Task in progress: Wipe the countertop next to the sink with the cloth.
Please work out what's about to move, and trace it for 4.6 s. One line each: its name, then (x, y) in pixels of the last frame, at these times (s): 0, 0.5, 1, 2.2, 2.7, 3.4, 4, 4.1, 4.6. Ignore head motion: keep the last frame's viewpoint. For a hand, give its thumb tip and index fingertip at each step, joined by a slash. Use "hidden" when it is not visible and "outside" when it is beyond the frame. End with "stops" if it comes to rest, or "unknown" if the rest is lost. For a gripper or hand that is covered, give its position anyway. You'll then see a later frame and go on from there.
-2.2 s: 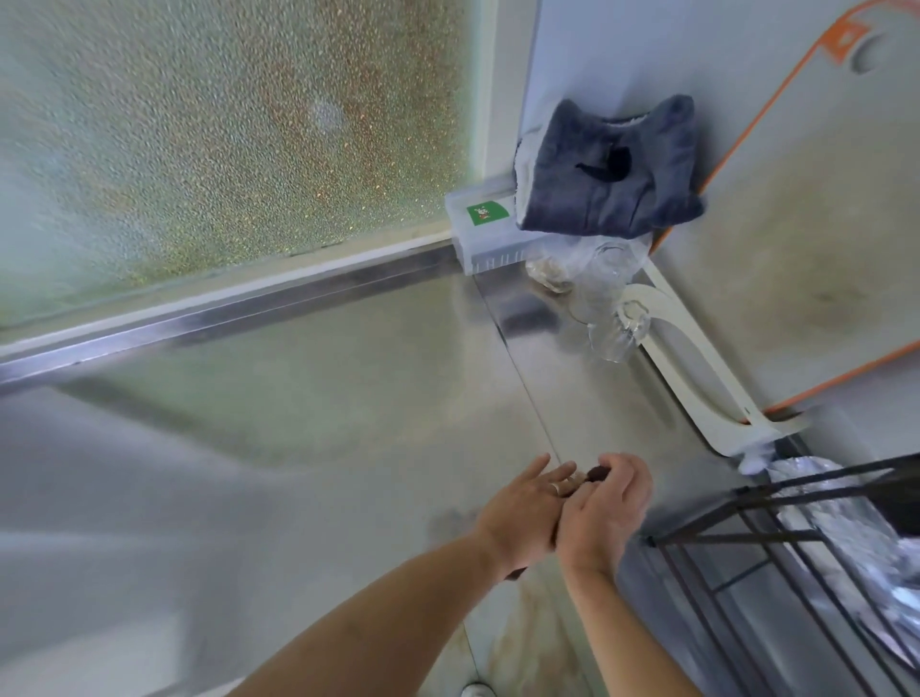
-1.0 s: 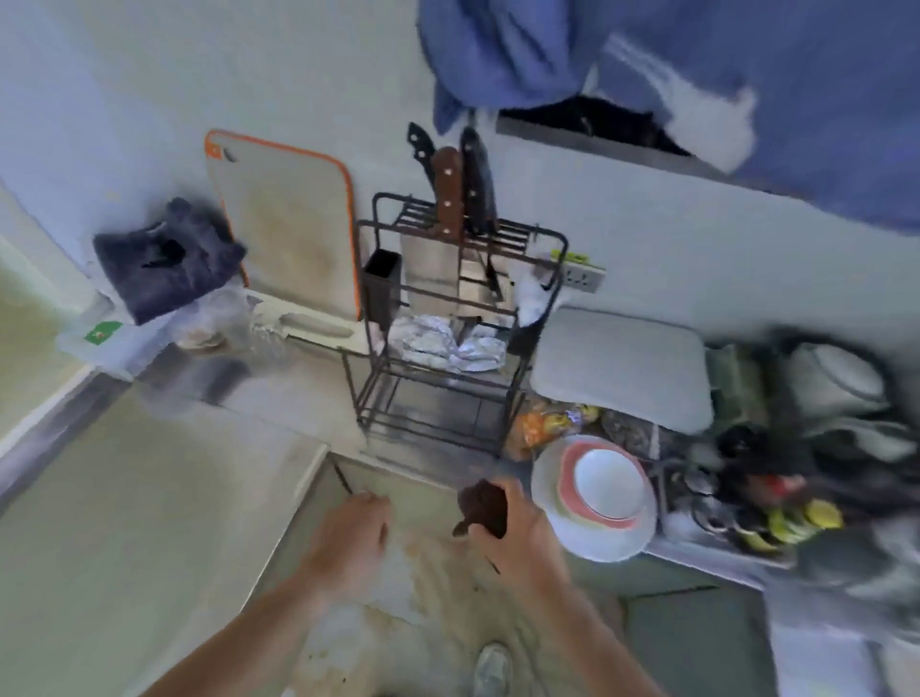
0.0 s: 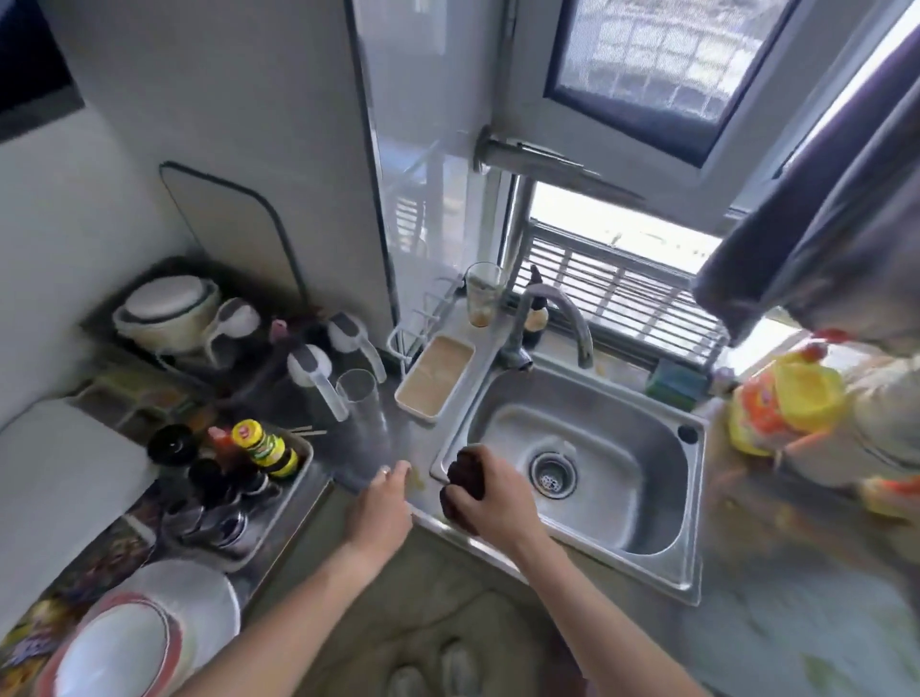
dark brown cloth: (464, 484) (421, 478) (434, 490) (612, 587) (697, 638) (685, 611) (787, 628) (750, 611) (742, 572)
left hand: (392, 496)/(411, 476) (421, 474)/(412, 452) (399, 438)/(405, 456) (523, 553)/(527, 537) (588, 558)/(586, 547) (607, 554)/(603, 557) (670, 595)/(674, 584) (671, 596)/(673, 580) (676, 587)/(675, 576)
right hand: (450, 488)/(461, 457) (484, 492)/(481, 481) (402, 500)/(413, 450) (583, 597)/(573, 561) (667, 639)/(667, 601) (650, 603)/(645, 573) (757, 587)/(765, 571) (712, 585)/(726, 565) (699, 532)/(700, 505)

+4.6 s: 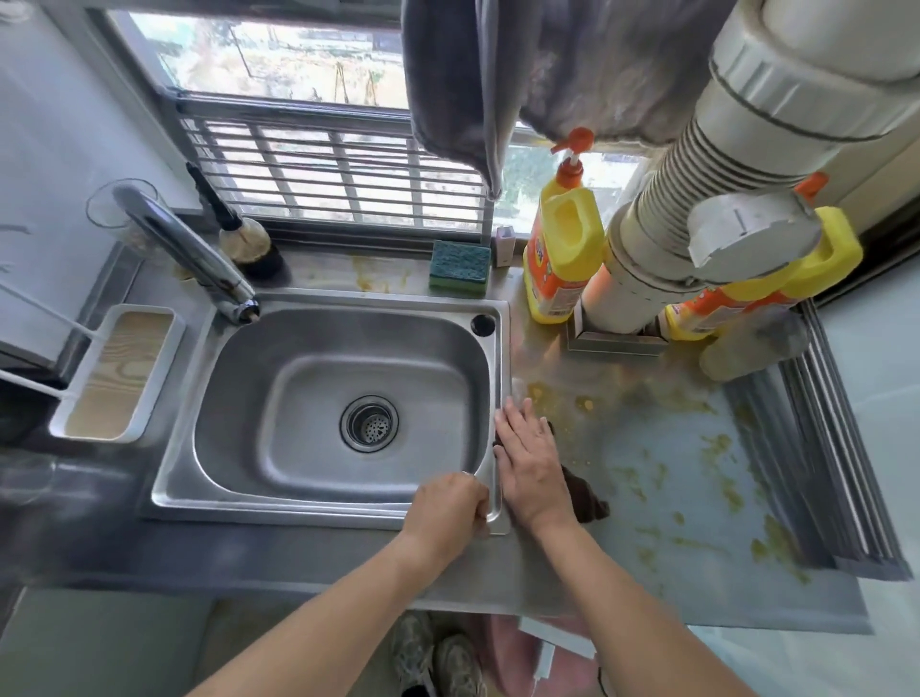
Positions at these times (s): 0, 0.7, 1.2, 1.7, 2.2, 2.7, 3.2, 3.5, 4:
dark brown cloth: (553, 471) (546, 440) (639, 425) (589, 466) (594, 412) (710, 441) (747, 452) (714, 442) (691, 427)
left hand: (484, 522)/(482, 509) (491, 498)/(492, 413) (500, 504)/(516, 415) (512, 479)/(521, 407) (515, 468)/(534, 396) (533, 499)/(553, 419) (593, 470)/(597, 425) stops
right hand: (502, 445)/(502, 410) (508, 424)/(512, 400) (605, 415)/(608, 391) (526, 465)/(526, 425) (555, 390)/(561, 354) (680, 423)/(684, 393) (724, 422)/(748, 409) (686, 423)/(690, 399) (665, 408)/(665, 381)

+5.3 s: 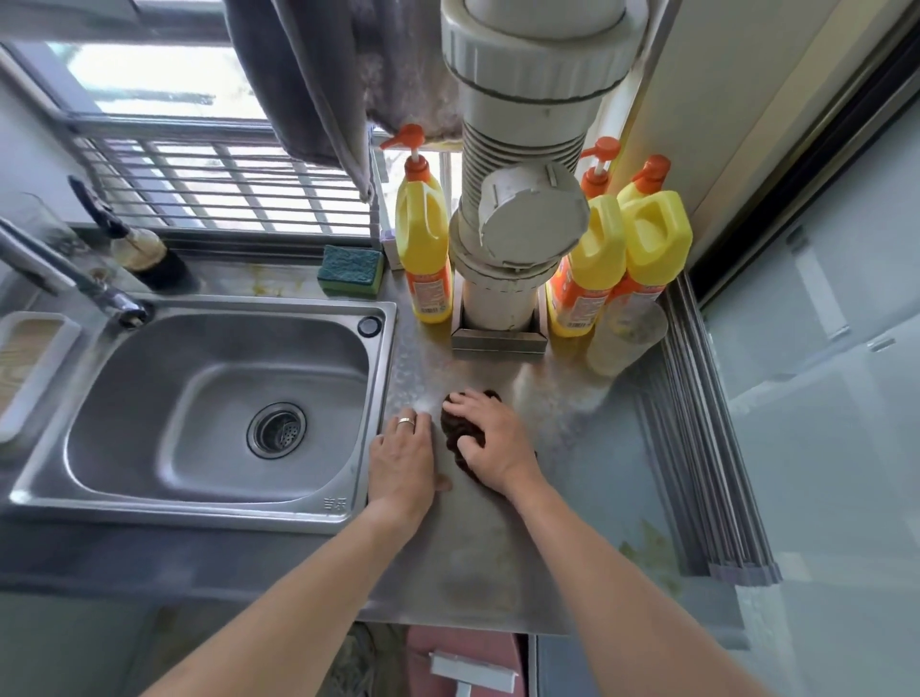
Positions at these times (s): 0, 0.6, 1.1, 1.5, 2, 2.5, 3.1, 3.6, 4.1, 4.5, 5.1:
dark brown cloth: (469, 428) (622, 498) (597, 532) (568, 529) (490, 538) (471, 541) (466, 555) (607, 568) (516, 519) (471, 576) (487, 535)
left hand: (453, 479)/(429, 427) (470, 507)/(485, 492) (459, 540)/(485, 488) (441, 523)/(482, 482) (438, 520)/(455, 481) (453, 550)/(461, 535) (370, 524)/(377, 529) (401, 545)/(410, 517) (384, 539)/(408, 512) (385, 549)/(393, 526) (391, 551)/(392, 527)
right hand: (468, 437)/(447, 406) (630, 493)/(615, 465) (580, 563)/(585, 510) (590, 537)/(578, 490) (486, 571)/(484, 512) (491, 523)/(480, 511) (420, 591)/(411, 541) (576, 587)/(557, 529) (472, 527)/(486, 475) (469, 596)/(459, 540) (446, 552)/(448, 496)

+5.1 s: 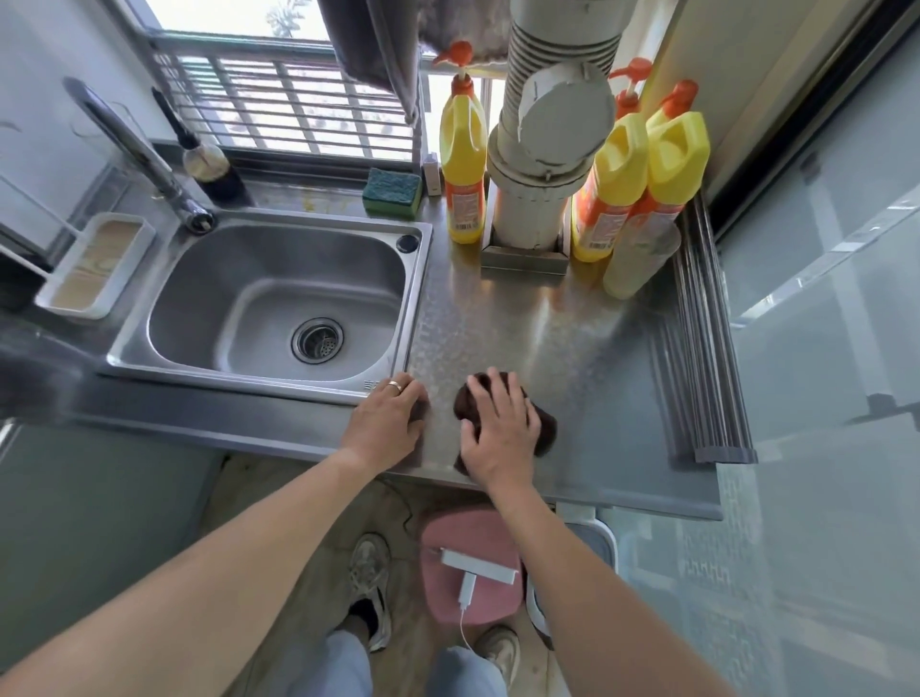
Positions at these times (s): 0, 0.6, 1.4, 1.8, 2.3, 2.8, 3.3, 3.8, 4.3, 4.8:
dark brown cloth: (503, 417) (622, 438) (528, 359) (493, 324) (453, 307) (447, 336) (415, 288) (349, 211) (281, 210) (365, 226)
left hand: (421, 421)/(423, 402) (422, 422)/(424, 398) (405, 344)/(416, 316) (399, 333)/(416, 316) (398, 319)/(416, 310) (399, 321)/(415, 314) (361, 296)/(374, 301) (263, 261)/(271, 259) (247, 254)/(257, 263) (261, 265)/(271, 245)
right hand: (467, 428)/(471, 384) (597, 420)/(630, 387) (521, 356)/(550, 320) (470, 301)/(490, 278) (431, 297)/(439, 267) (434, 329)/(424, 294) (404, 283)/(401, 263) (331, 216)/(341, 183) (266, 213)/(253, 197) (349, 231)/(344, 215)

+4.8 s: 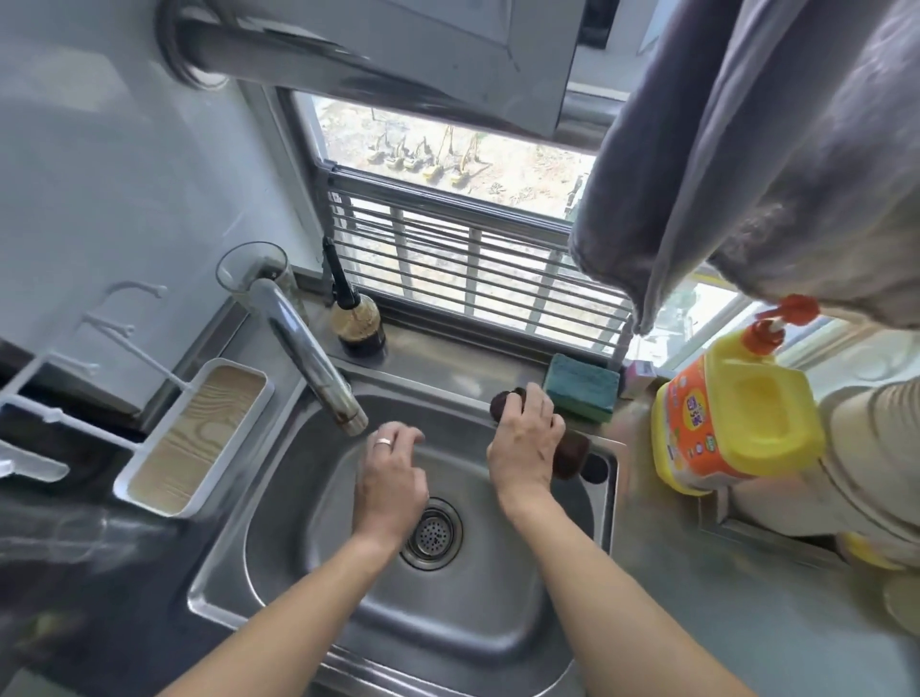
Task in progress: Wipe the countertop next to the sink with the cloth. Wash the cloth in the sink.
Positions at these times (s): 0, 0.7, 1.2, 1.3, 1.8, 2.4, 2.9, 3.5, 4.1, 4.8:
dark brown cloth: (539, 433) (442, 394) (512, 496) (474, 550) (411, 524) (415, 519) (410, 525) (393, 520) (411, 493) (403, 523)
left hand: (406, 474)/(420, 444) (381, 435)/(384, 380) (409, 504)/(418, 461) (390, 488)/(396, 459) (337, 392)/(347, 408) (345, 371)/(347, 382) (350, 401)/(352, 402) (352, 401)/(350, 400) (398, 510)/(397, 494) (380, 484)/(425, 507)
right hand: (518, 435)/(512, 408) (423, 394)/(403, 370) (501, 470)/(511, 465) (482, 507)/(474, 523) (430, 496)/(420, 504) (431, 478)/(413, 494) (425, 487)/(406, 501) (407, 481)/(400, 492) (446, 483)/(437, 482) (431, 471)/(429, 486)

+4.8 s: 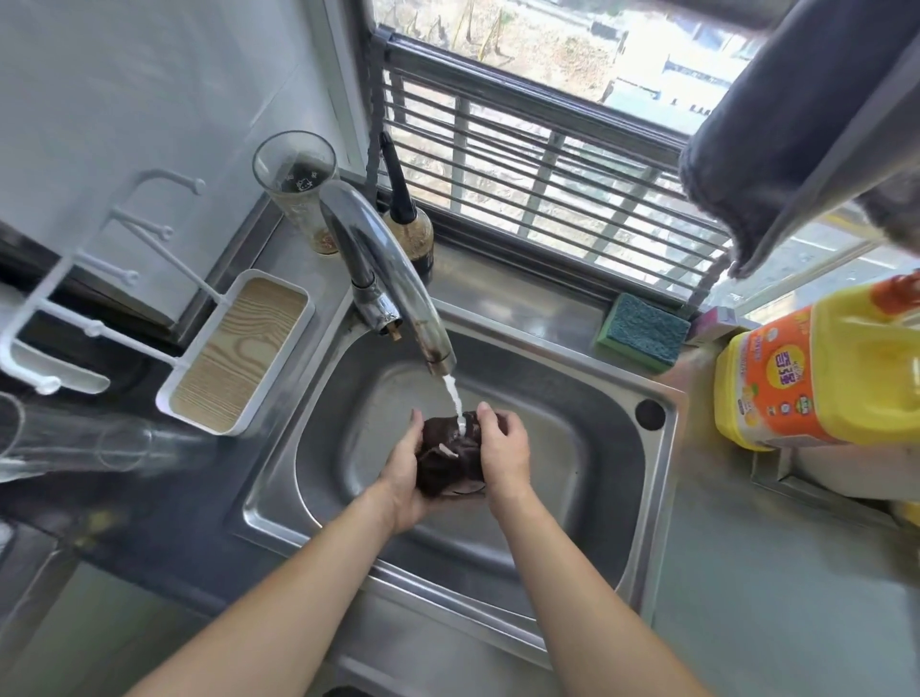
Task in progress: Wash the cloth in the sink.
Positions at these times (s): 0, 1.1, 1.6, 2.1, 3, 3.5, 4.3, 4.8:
dark brown cloth: (450, 454) (454, 436) (454, 439) (455, 444) (450, 436) (460, 449) (466, 458) (437, 465)
left hand: (428, 414)/(473, 440) (436, 409)/(458, 427) (440, 415)/(450, 408) (434, 405)/(452, 428) (445, 406)/(466, 426) (470, 412)/(473, 446) (471, 434)/(469, 453) (444, 424)/(454, 444)
right hand: (480, 405)/(476, 419) (478, 399)/(470, 410) (462, 419)/(452, 424) (446, 419)/(465, 423) (435, 425)/(448, 413) (483, 407)/(469, 433) (510, 413)/(500, 425) (441, 417)/(448, 435)

